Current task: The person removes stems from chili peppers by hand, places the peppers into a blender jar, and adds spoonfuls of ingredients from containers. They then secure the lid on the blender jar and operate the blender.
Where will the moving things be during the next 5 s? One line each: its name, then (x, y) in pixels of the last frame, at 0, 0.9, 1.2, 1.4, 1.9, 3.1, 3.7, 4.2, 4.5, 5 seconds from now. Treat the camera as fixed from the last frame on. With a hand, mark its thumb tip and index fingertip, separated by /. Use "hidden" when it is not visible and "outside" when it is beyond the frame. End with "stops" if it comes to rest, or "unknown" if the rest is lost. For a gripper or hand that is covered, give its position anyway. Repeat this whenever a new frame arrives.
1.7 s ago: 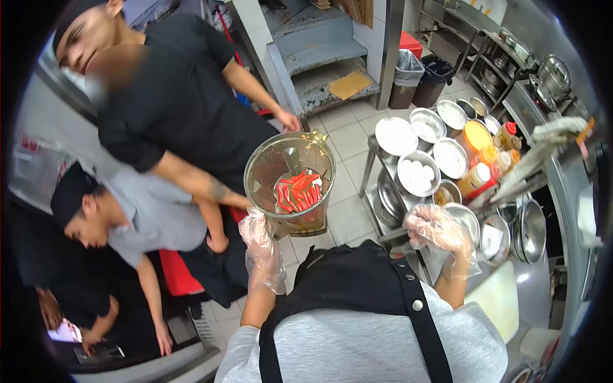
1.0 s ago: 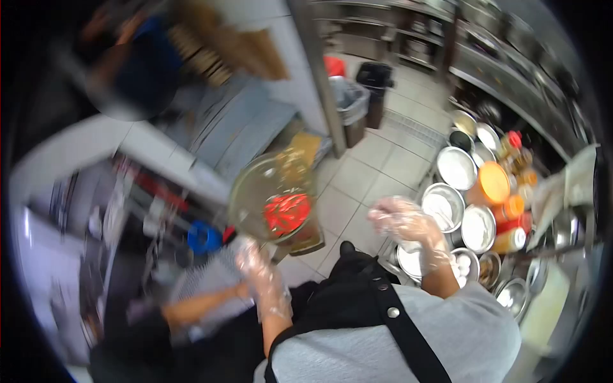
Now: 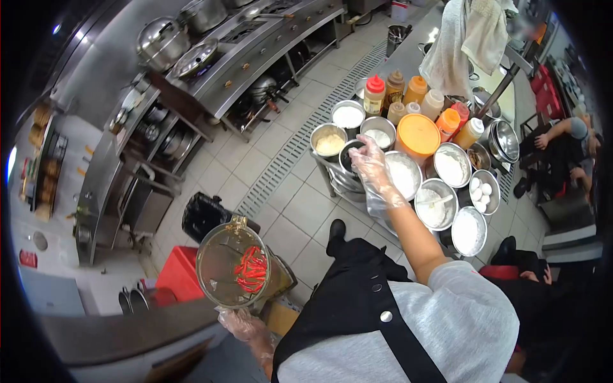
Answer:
clear blender jar with red chilies: (241, 266) (267, 94) (278, 85) (285, 90) (293, 95) (285, 92) (289, 88) (303, 91) (306, 91) (300, 93)
long metal spoon: hidden (346, 109) (346, 119) (347, 121) (354, 117) (354, 85) (360, 97) (347, 87) (317, 82) (368, 123)
left hand: (229, 303)/(230, 295) (240, 105)/(242, 106) (250, 90)/(252, 95) (260, 93)/(260, 99) (271, 94)/(266, 102) (263, 95)/(259, 101) (268, 89)/(264, 96) (285, 88)/(282, 96) (288, 87)/(282, 96) (281, 91)/(279, 99)
right hand: (353, 151)/(359, 139) (356, 118)/(355, 118) (362, 129)/(358, 127) (364, 131)/(361, 131) (374, 131)/(370, 132) (353, 88)/(356, 90) (368, 103)/(369, 102) (358, 102)/(359, 100) (325, 98)/(327, 96) (375, 134)/(376, 133)

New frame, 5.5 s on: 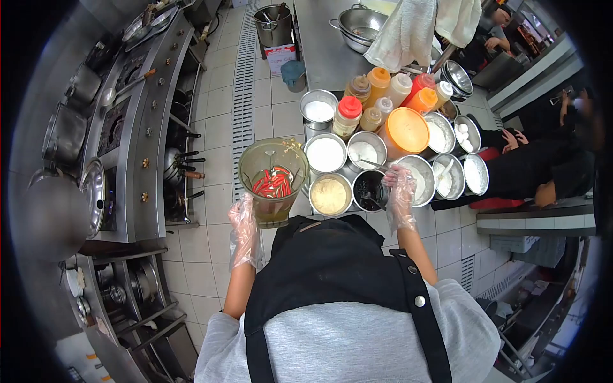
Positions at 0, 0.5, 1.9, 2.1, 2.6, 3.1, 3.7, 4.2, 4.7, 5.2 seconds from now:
clear blender jar with red chilies: (274, 178) (284, 176) (286, 181) (287, 182) (279, 185) (267, 194) (271, 195) (276, 193) (273, 198) (437, 189)
long metal spoon: (372, 164) (335, 161) (385, 162) (377, 163) (351, 182) (339, 199) (357, 199) (344, 175) (374, 162) hidden
left hand: (247, 192)/(252, 203) (256, 191)/(260, 201) (257, 195)/(262, 207) (259, 194)/(264, 206) (254, 199)/(259, 210) (244, 208)/(250, 215) (247, 208)/(252, 216) (250, 207)/(255, 215) (227, 223)/(219, 218) (437, 217)/(432, 217)
right hand: (402, 167)/(394, 165) (390, 179)/(376, 174) (416, 169)/(407, 167) (415, 172)/(402, 168) (384, 190)/(374, 187) (357, 205)/(351, 202) (396, 205)/(385, 202) (374, 196)/(365, 190) (411, 190)/(411, 183) (493, 250)/(490, 246)

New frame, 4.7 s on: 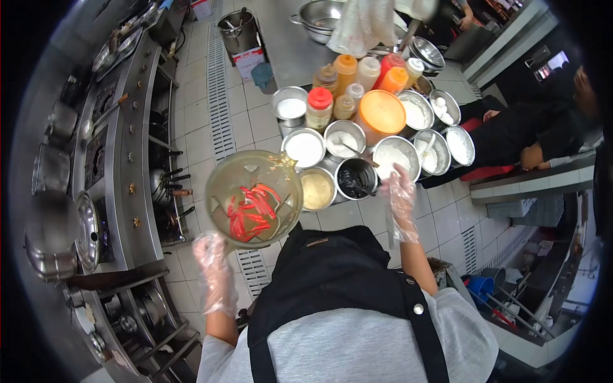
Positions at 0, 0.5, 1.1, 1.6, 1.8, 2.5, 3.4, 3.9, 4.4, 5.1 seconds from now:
clear blender jar with red chilies: (256, 201) (469, 174) (522, 94) (522, 75) (502, 46) outside outside outside outside outside
left hand: (214, 234)/(206, 230) (407, 191)/(406, 193) (512, 74)/(514, 82) (515, 59)/(515, 68) (501, 44)/(491, 42) outside outside outside unknown
right hand: (394, 171)/(394, 164) (490, 219)/(487, 214) (523, 171)/(520, 172) (521, 100)/(521, 101) (488, 74)/(487, 75) (453, 12)/(450, 11) outside outside unknown

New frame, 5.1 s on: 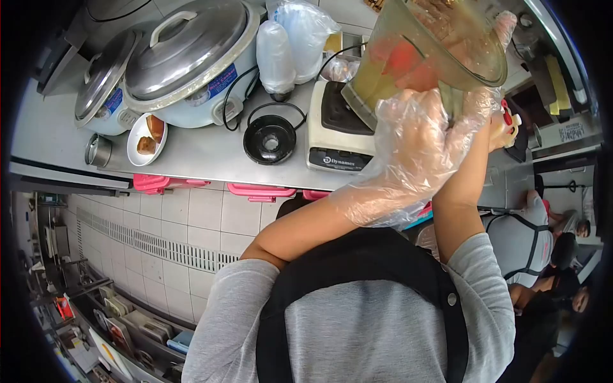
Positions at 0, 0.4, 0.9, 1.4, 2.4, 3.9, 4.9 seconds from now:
clear blender jar with red chilies: (421, 53) (383, 47) (387, 37) (379, 48) (375, 65) stops
round black blender lid: (269, 140) (269, 140) (269, 140) (269, 140) (255, 133) outside (395, 15)
left hand: (471, 117)/(444, 101) (450, 105)/(425, 84) (466, 109)/(446, 86) (448, 108)/(429, 83) (233, 141)/(234, 137) outside outside

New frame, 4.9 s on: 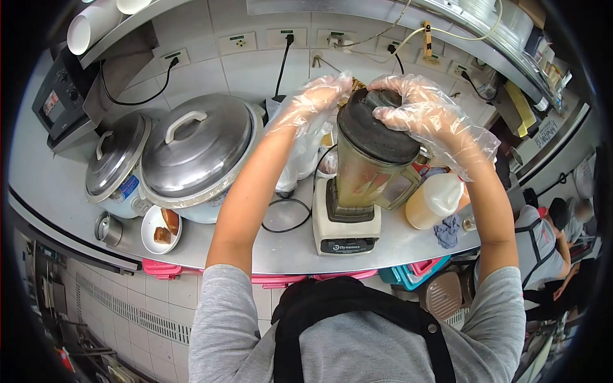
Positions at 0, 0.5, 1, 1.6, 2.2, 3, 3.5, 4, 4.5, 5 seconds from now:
left hand: (354, 76)/(352, 92) (386, 76)/(385, 80) (388, 97)/(383, 92) (395, 88)/(390, 87) (377, 146)/(378, 86) (373, 151)/(379, 91) (370, 145)/(374, 77) (375, 133)/(374, 85) (361, 36)/(402, 76) (365, 51)/(384, 77)
right hand: (383, 113)/(379, 88) (377, 118)/(391, 87) (356, 134)/(379, 90) (390, 163)/(425, 94) (394, 159)/(430, 91) (389, 156)/(417, 99) (372, 141)/(373, 88) (370, 140)/(370, 89) (361, 128)/(365, 83) (357, 128)/(357, 85)

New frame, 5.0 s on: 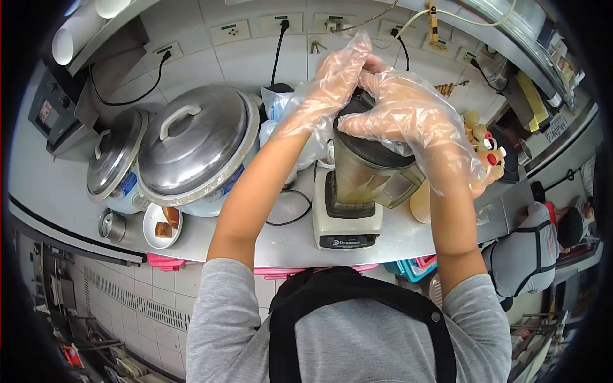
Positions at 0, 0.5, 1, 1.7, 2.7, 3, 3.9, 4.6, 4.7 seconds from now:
left hand: (358, 37)/(384, 65) (330, 81)/(333, 77) (437, 89)/(409, 70) (427, 99)/(426, 98) (401, 90)/(402, 87) (398, 85)/(397, 82) (413, 94)/(414, 93) (401, 85)/(405, 87) (401, 84)/(406, 88)
right hand: (349, 127)/(351, 76) (339, 126)/(341, 90) (428, 112)/(432, 92) (369, 235)/(388, 210) (370, 238)/(389, 212) stops

